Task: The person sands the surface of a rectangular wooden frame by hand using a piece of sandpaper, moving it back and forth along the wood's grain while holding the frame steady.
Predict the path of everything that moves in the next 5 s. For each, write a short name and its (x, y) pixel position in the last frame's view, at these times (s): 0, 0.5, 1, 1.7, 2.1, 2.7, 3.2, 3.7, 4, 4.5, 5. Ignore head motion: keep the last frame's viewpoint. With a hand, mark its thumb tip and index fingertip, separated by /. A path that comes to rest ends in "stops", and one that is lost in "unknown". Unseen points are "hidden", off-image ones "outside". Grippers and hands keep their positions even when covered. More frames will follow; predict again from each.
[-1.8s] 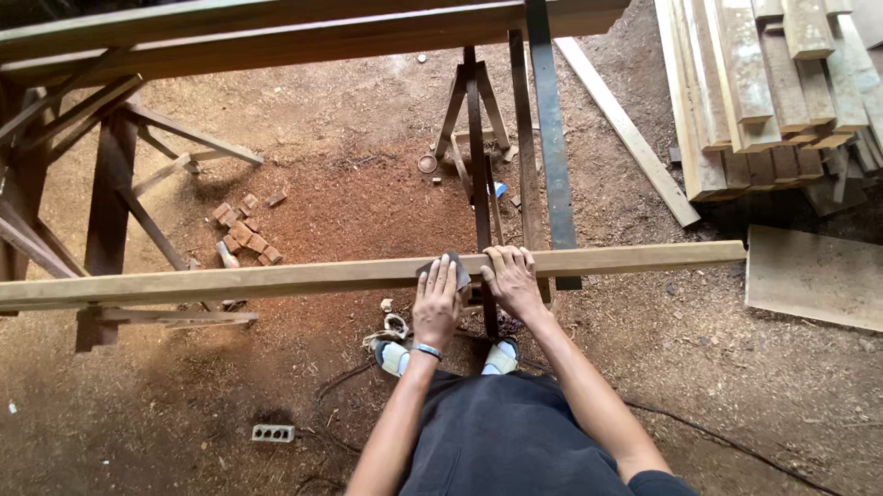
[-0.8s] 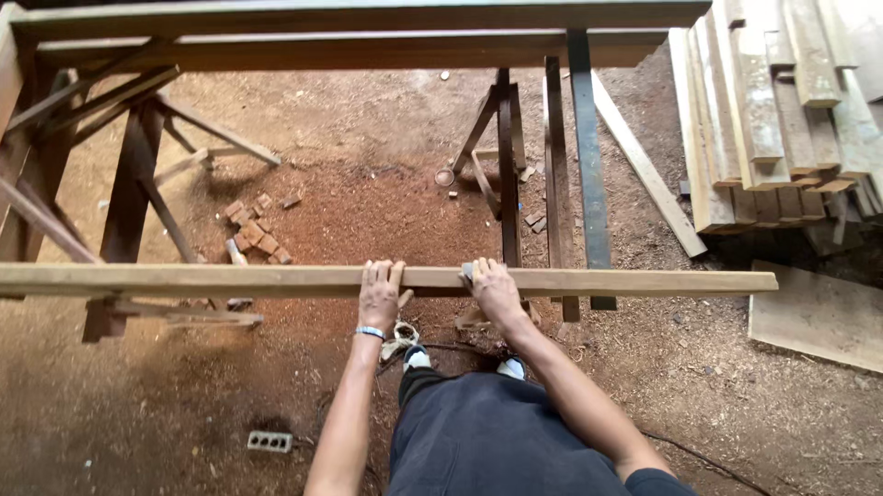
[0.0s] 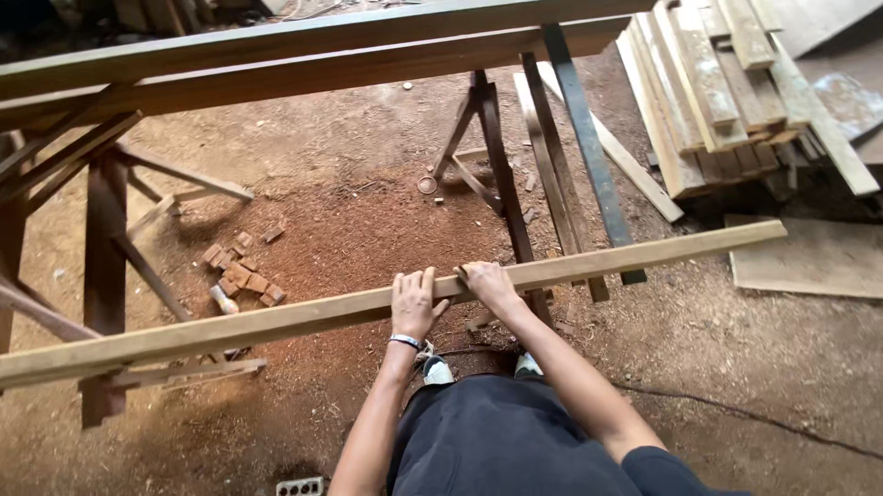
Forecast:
gray sandpaper piece: (469, 274) (465, 281) (477, 271) (458, 277) (481, 271) (484, 269) stops
left hand: (450, 304)/(429, 268) (444, 300)/(423, 278) (437, 304)/(422, 278) (438, 309)/(420, 280) (467, 306)/(449, 272) (466, 304)/(450, 270) (466, 303)/(450, 272) (467, 302)/(449, 270) (466, 300)/(449, 268) stops
right hand: (461, 271)/(470, 279) (460, 283)/(460, 266) (449, 276)/(454, 264) (447, 297)/(436, 276) (467, 285)/(461, 267) (470, 281)/(462, 272) (475, 278)/(465, 268) (476, 280)/(467, 265) (476, 279)/(468, 269) (471, 273)/(468, 266) (471, 273)/(464, 260)

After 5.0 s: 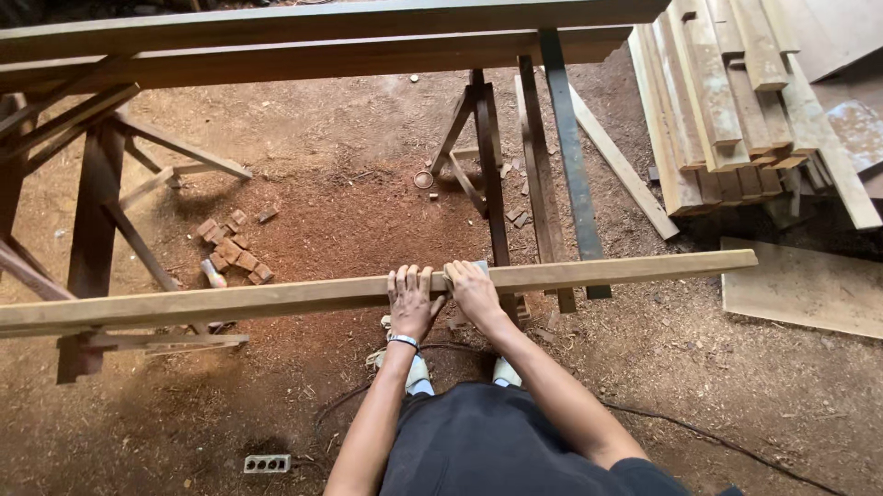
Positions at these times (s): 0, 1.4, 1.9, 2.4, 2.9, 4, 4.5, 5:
gray sandpaper piece: (473, 271) (476, 272) (479, 277) (486, 273) (487, 277) (447, 295) (423, 292) (426, 290)
left hand: (445, 298)/(427, 268) (445, 303)/(428, 269) (442, 304)/(428, 271) (444, 305)/(427, 274) (444, 305)/(428, 272) (383, 318)/(359, 284) (380, 305)/(361, 281) (381, 310)/(360, 282)
right hand: (454, 278)/(449, 264) (457, 279)/(453, 269) (458, 302)/(456, 271) (470, 276)/(465, 276) (468, 284)/(464, 274) (416, 317)/(420, 286) (390, 309)/(400, 276) (400, 304)/(404, 279)

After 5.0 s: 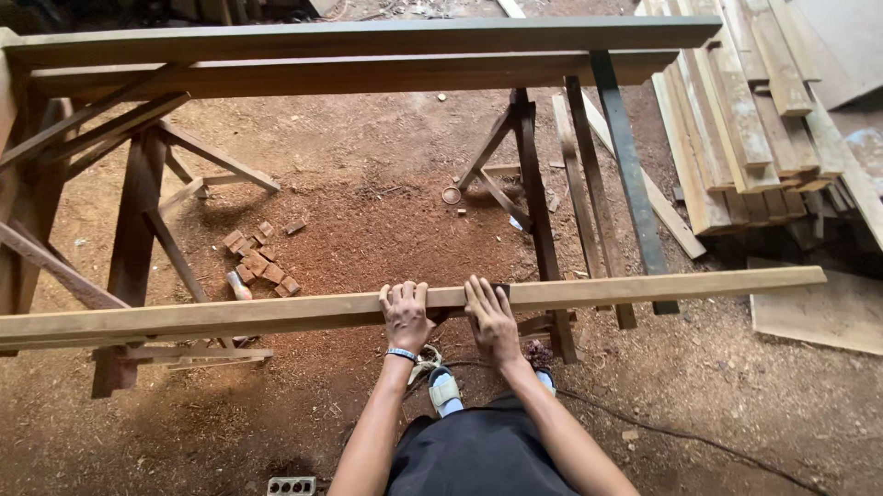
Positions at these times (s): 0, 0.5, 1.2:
right hand: (468, 308)/(470, 283) (482, 292)/(481, 274) (479, 285)/(479, 272)

